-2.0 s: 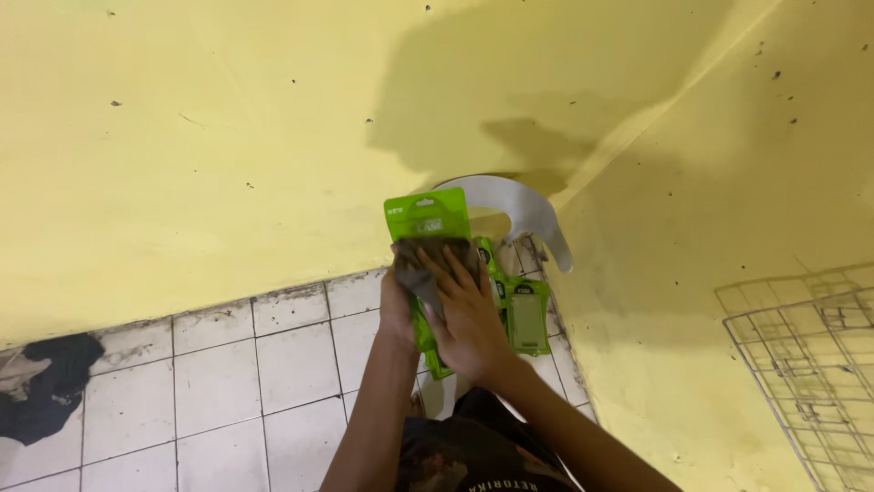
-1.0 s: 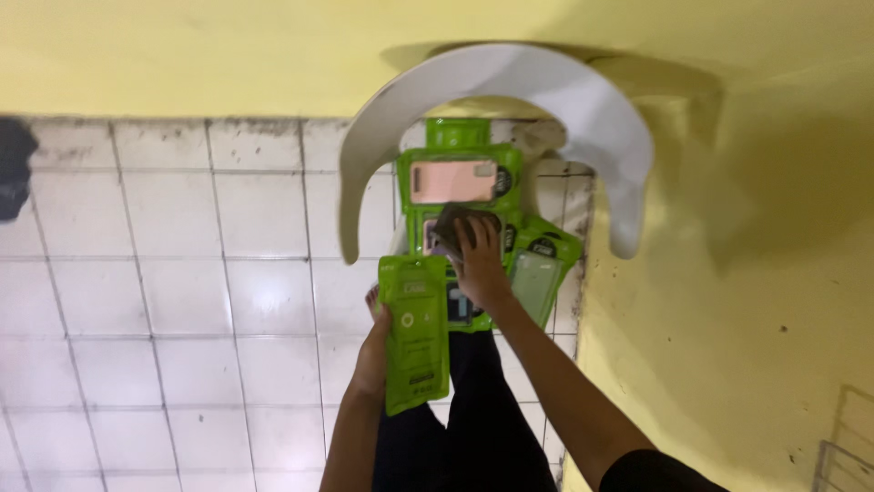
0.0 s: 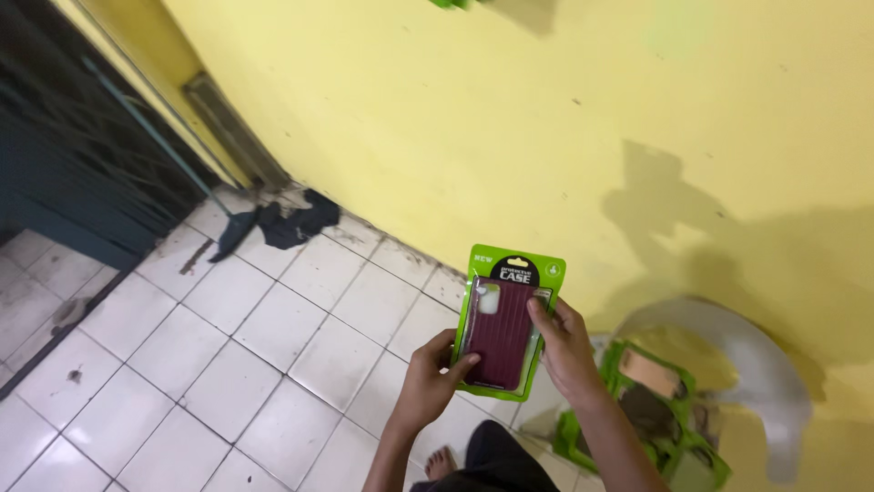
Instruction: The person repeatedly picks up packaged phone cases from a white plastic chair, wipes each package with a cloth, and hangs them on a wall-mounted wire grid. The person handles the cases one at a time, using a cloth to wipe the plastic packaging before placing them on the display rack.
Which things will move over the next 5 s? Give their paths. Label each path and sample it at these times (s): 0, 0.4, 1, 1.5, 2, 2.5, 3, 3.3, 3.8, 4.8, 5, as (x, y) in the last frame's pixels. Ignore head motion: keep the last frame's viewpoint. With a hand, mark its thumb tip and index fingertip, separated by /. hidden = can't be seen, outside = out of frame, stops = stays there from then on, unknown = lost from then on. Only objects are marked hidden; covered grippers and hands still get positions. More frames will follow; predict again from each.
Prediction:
maroon phone case in green package: (505, 324) (355, 175) outside hidden hidden hidden hidden hidden hidden hidden hidden
left hand: (476, 358)/(474, 342) (345, 236)/(348, 223) outside unknown
right hand: (530, 304)/(516, 304) (392, 268)/(394, 230) outside unknown

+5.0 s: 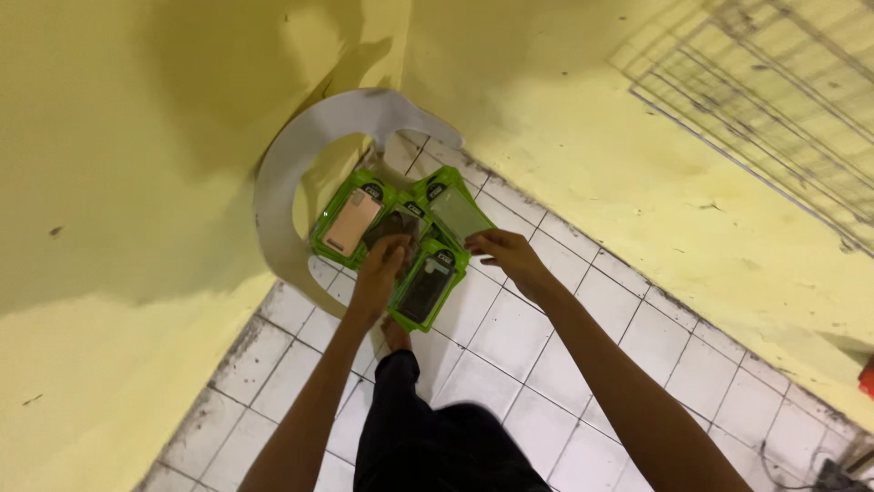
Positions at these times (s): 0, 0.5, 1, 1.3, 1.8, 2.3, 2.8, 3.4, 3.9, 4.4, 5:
gray-brown wiping cloth: (393, 232) (393, 232) (393, 232) (393, 232) (403, 209) (430, 151) (377, 277) (444, 201) (414, 212) (384, 302) (486, 302)
pale green phone case in green package: (457, 210) (457, 210) (488, 193) (472, 214) (450, 284) (447, 260) (400, 273) (381, 278) (425, 262) (434, 271) (405, 262)
left hand: (400, 251)/(407, 241) (427, 190)/(420, 184) (447, 201)/(437, 198) (466, 201)/(446, 205) (444, 262)/(433, 269) (466, 257)/(428, 261) (426, 313)/(409, 265) (429, 335)/(384, 334) (463, 314)/(463, 258) (449, 347)/(448, 284) (415, 317)/(429, 272)
right hand: (479, 241)/(468, 244) (481, 176)/(492, 148) (486, 170)/(491, 155) (471, 181)/(471, 186) (424, 202)/(401, 197) (455, 150)/(457, 153) (447, 297)/(404, 302) (479, 178)/(457, 201) (502, 225)/(427, 224) (463, 330)/(413, 353) (559, 317)/(521, 335)

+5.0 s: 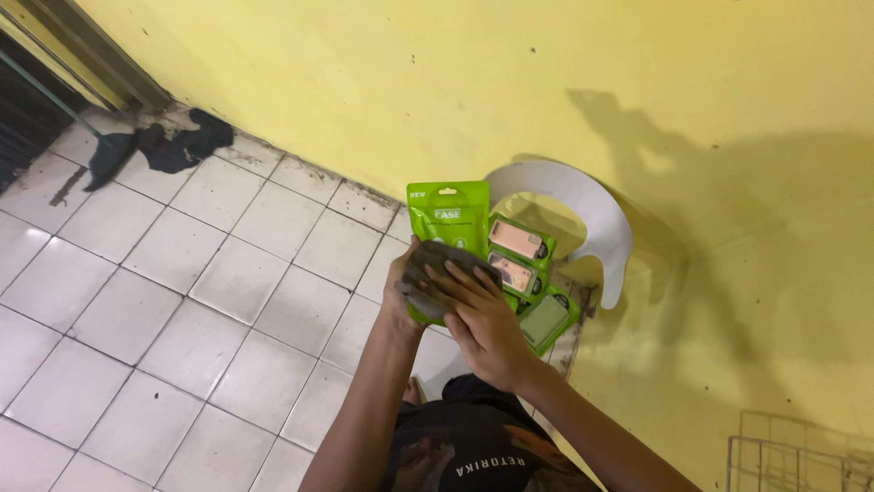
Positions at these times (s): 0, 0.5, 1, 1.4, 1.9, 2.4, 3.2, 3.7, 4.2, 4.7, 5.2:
gray-brown wiping cloth: (440, 277) (528, 276) (514, 255) (501, 282) stops
pale green phone case in green package: (449, 251) (456, 281) (475, 308) (472, 313) (373, 337) (151, 253) outside hidden hidden hidden hidden
left hand: (413, 233)/(453, 235) (426, 270)/(464, 267) (439, 307)/(464, 308) (457, 315)/(437, 288) (334, 340)/(334, 351) (124, 255)/(134, 258) outside unknown
right hand: (445, 316)/(422, 287) (555, 272)/(548, 293) (516, 267)/(520, 254) (489, 306)/(472, 307) (393, 285)/(388, 308) (236, 246)/(258, 269) outside unknown

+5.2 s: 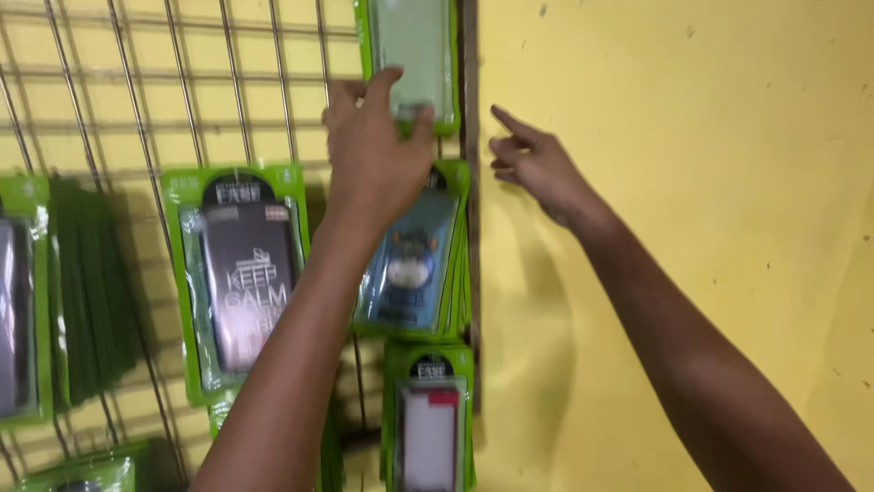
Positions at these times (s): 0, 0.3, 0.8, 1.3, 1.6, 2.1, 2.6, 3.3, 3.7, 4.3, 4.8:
left hand: (425, 120)/(394, 76) (487, 240)/(469, 198) outside outside outside outside outside outside outside outside outside
right hand: (495, 147)/(497, 113) (545, 239)/(543, 217) outside outside outside outside outside outside outside outside outside

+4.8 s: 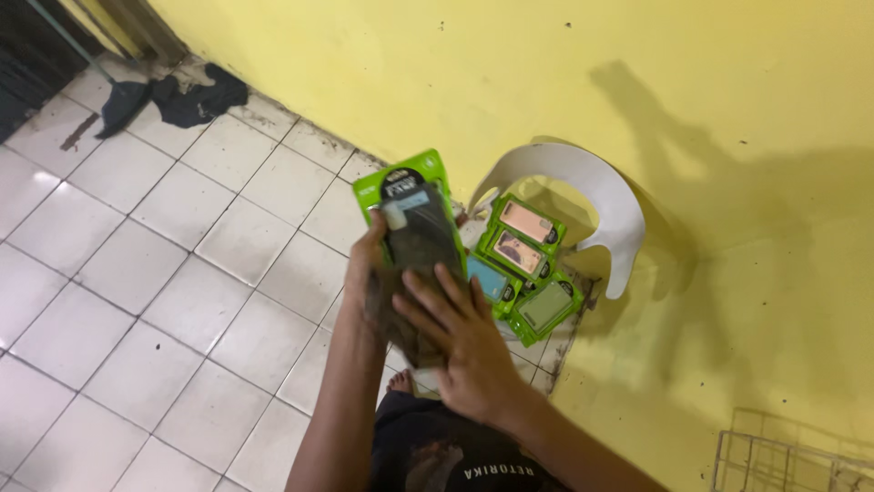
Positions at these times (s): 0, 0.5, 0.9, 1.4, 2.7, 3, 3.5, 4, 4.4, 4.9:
gray-brown wiping cloth: (410, 312) (513, 329) (521, 294) (506, 282) (525, 258) stops
black phone case in green package: (417, 246) (445, 277) (479, 360) (471, 354) (168, 86) (164, 14) outside hidden hidden hidden
left hand: (376, 207)/(436, 205) (422, 244)/(450, 246) (468, 330)/(472, 329) (458, 327)/(461, 320) (103, 62)/(127, 91) outside/(124, 27) outside unknown
right hand: (424, 352)/(396, 297) (526, 327)/(525, 308) (530, 288)/(533, 286) (499, 295)/(514, 270) (201, 76)/(207, 96) (192, 14)/(199, 41) outside unknown

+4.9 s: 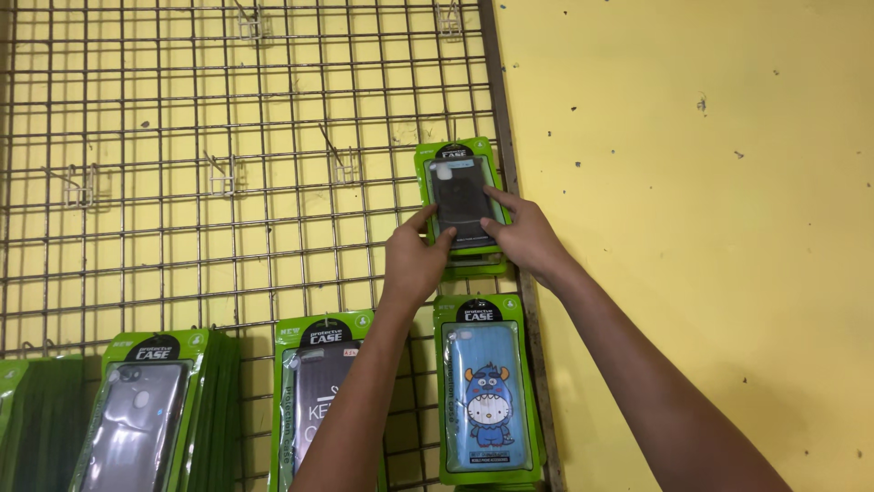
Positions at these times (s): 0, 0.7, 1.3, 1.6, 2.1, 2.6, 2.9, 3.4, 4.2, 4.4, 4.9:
black phone case in green package: (462, 198) (484, 210) hidden hidden hidden hidden hidden hidden hidden hidden hidden
left hand: (453, 231)/(432, 204) (465, 267)/(436, 232) outside outside outside outside outside outside outside outside outside
right hand: (480, 222)/(484, 185) (541, 272)/(539, 234) outside outside outside outside outside outside outside outside outside

